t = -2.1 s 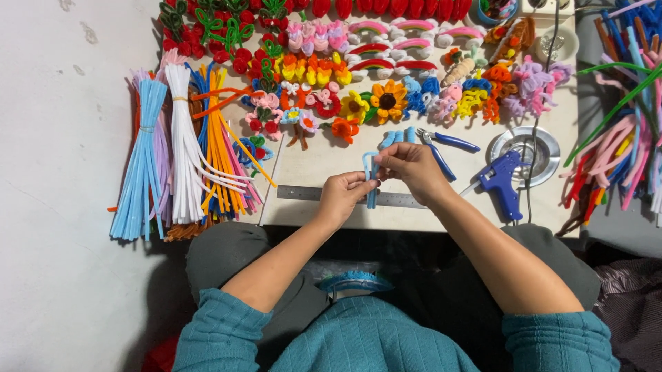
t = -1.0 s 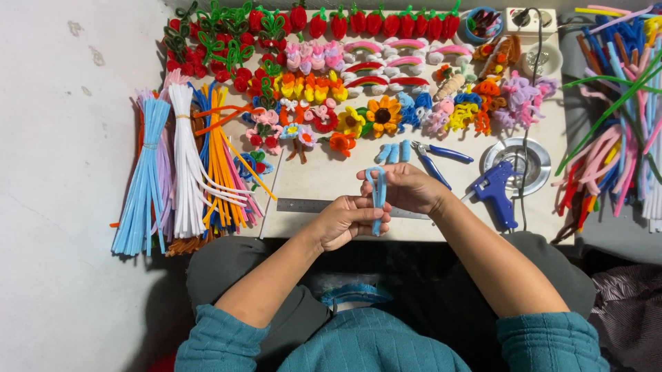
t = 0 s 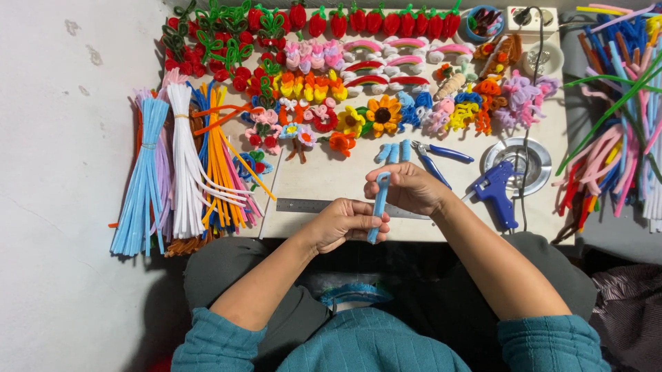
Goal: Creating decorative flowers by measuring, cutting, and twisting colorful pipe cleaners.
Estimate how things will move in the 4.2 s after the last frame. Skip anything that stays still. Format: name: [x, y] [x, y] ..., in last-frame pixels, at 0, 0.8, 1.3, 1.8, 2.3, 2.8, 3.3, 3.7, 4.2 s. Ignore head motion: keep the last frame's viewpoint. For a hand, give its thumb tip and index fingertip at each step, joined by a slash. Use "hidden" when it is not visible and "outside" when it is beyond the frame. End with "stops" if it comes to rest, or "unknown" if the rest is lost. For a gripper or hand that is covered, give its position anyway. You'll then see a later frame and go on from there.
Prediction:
light blue pipe cleaner: [379, 207] [376, 212] [372, 208] [371, 199] [365, 171] [368, 161] [362, 168] [349, 155] [344, 144]
left hand: [382, 222]/[386, 220] [380, 224]/[384, 223] [377, 221]/[380, 221] [376, 214]/[379, 213] [347, 183]/[347, 178] [342, 175]/[343, 172] [331, 160]/[332, 163] [325, 155]/[326, 159] [316, 152]/[319, 154]
right hand: [389, 176]/[369, 176] [380, 177]/[375, 173] [379, 177]/[370, 175] [375, 171]/[368, 172] [388, 154]/[384, 156] [402, 143]/[398, 146] [396, 182]/[392, 181] [430, 179]/[452, 149] [424, 179]/[436, 158]

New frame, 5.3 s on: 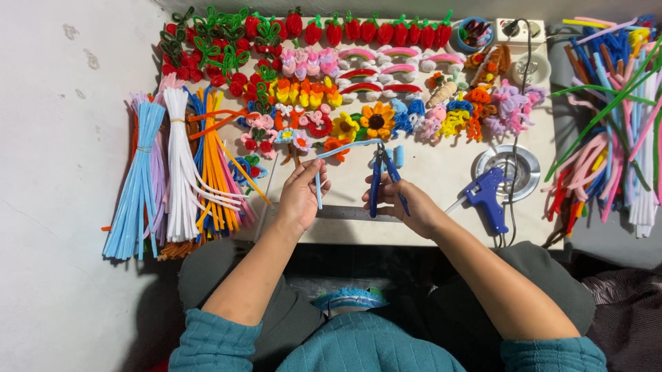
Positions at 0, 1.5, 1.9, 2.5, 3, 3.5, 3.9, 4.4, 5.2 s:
light blue pipe cleaner: [345, 148] [304, 173] [325, 181] [327, 182] [324, 205] [320, 212] [329, 199] [335, 196] [328, 194]
blue-handled wire cutters: [385, 176] [354, 197] [340, 209] [343, 207] [347, 204] [366, 200] [425, 166] stops
left hand: [318, 160]/[321, 161] [294, 188]/[291, 184] [322, 189]/[313, 185] [328, 189]/[319, 186] [330, 190]/[321, 186] [326, 196]/[321, 189] [329, 178]/[327, 173] [330, 172]/[330, 172] [325, 185]/[322, 191]
right hand: [386, 190]/[363, 184] [363, 200]/[349, 208] [346, 215]/[342, 223] [346, 213]/[344, 221] [348, 211]/[351, 225] [369, 198]/[368, 213] [417, 176]/[443, 174] [385, 187]/[396, 182] [356, 194]/[362, 193]

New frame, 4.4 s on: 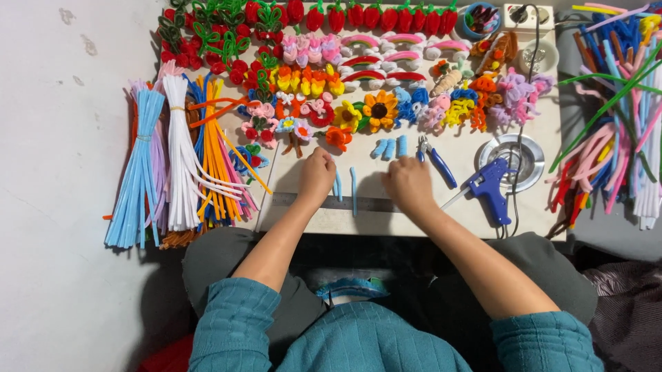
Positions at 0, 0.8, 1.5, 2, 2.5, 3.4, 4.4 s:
light blue pipe cleaner: [335, 186] [328, 184] [293, 167] [281, 183] stops
short light blue pipe cleaner piece: [354, 190] [338, 185] [336, 192] stops
short light blue pipe cleaner piece: [339, 183] [339, 183] [339, 183] [335, 161] [330, 161] [323, 166] [332, 129]
left hand: [330, 162]/[330, 162] [325, 176]/[322, 182] [322, 171]/[317, 172] [335, 175]/[335, 173] [334, 185]/[336, 182] [337, 167]/[335, 168] [356, 178]/[352, 172]
right hand: [386, 178]/[397, 173] [357, 184]/[362, 184] [375, 164]/[378, 158] [360, 167]/[352, 158] [367, 160]/[366, 163] [345, 199]/[344, 190] [361, 167]/[363, 161]

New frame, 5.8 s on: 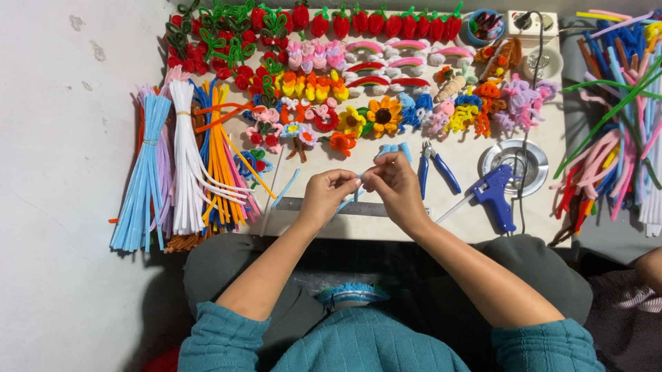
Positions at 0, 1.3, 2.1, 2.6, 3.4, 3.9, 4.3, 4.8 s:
short light blue pipe cleaner piece: [359, 186] [360, 176] [356, 187] [354, 184] [360, 199] [364, 185] [363, 189] [367, 180]
left hand: [360, 182]/[359, 178] [357, 177]/[354, 173] [356, 196]/[349, 183] [354, 188]/[345, 175] [354, 199]/[358, 191] [361, 192]/[362, 185] [359, 194]/[361, 186] [368, 188]/[367, 182]
right hand: [363, 177]/[374, 166] [363, 179]/[364, 170] [361, 187]/[356, 181] [360, 190]/[355, 178] [363, 203]/[356, 196] [367, 188]/[365, 179] [366, 194]/[366, 174] [372, 180]/[391, 168]

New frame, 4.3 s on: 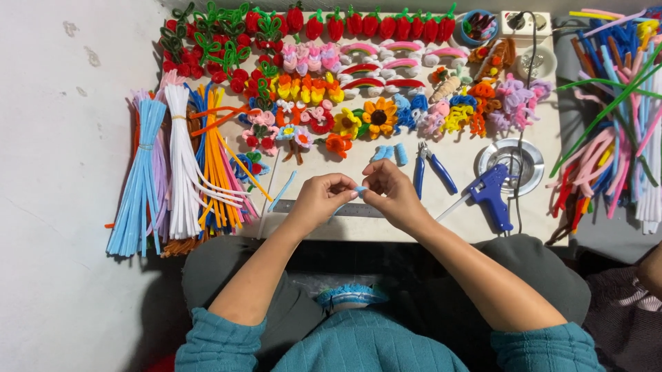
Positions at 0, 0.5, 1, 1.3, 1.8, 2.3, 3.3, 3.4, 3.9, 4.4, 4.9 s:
short light blue pipe cleaner piece: [360, 190] [363, 182] [361, 182] [356, 186] [354, 185] [357, 184] [353, 190] [353, 187] [357, 215] [369, 215] [368, 220]
left hand: [355, 195]/[358, 188] [365, 189]/[364, 183] [363, 188]/[362, 185] [355, 191]/[354, 188] [354, 187]/[354, 184] [356, 187]/[356, 184] [354, 194]/[354, 192] [354, 192]/[354, 191] [359, 220]/[359, 217] [371, 217]/[368, 216] [374, 222]/[372, 219]
right hand: [363, 195]/[362, 175] [369, 181]/[388, 169] [366, 182]/[379, 176] [362, 193]/[351, 175] [355, 191]/[352, 178] [351, 196]/[359, 171] [361, 198]/[359, 177] [357, 196]/[355, 180] [362, 220]/[348, 206] [370, 218]/[365, 216] [373, 219]/[367, 218]

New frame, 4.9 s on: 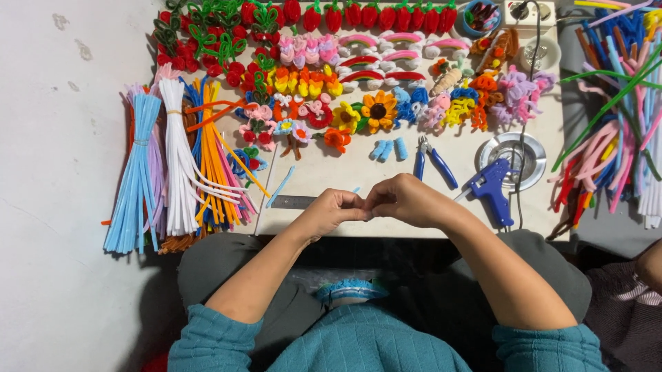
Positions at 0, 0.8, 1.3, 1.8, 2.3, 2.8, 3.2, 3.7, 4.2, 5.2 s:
short light blue pipe cleaner piece: [356, 190] [356, 190] [356, 190] [356, 190] [356, 190] [356, 190] [356, 190] [356, 190] [348, 192] [335, 195]
short light blue pipe cleaner piece: [367, 215] [360, 178] [359, 177] [359, 175] [360, 178] [361, 182] [355, 189] [360, 183] [356, 181] [354, 171]
left hand: [374, 217]/[371, 214] [361, 178]/[360, 173] [359, 181]/[359, 178] [364, 181]/[362, 177] [359, 182]/[357, 180] [359, 185]/[356, 183] [356, 193]/[352, 191] [355, 181]/[354, 180] [349, 175]/[349, 177] [341, 199]/[342, 197]
right hand: [372, 214]/[366, 213] [364, 179]/[362, 179] [363, 178]/[362, 172] [364, 179]/[364, 169] [362, 184]/[362, 169] [365, 187]/[370, 171] [362, 191]/[356, 186] [359, 189]/[355, 176] [355, 186]/[353, 176] [366, 187]/[363, 188]

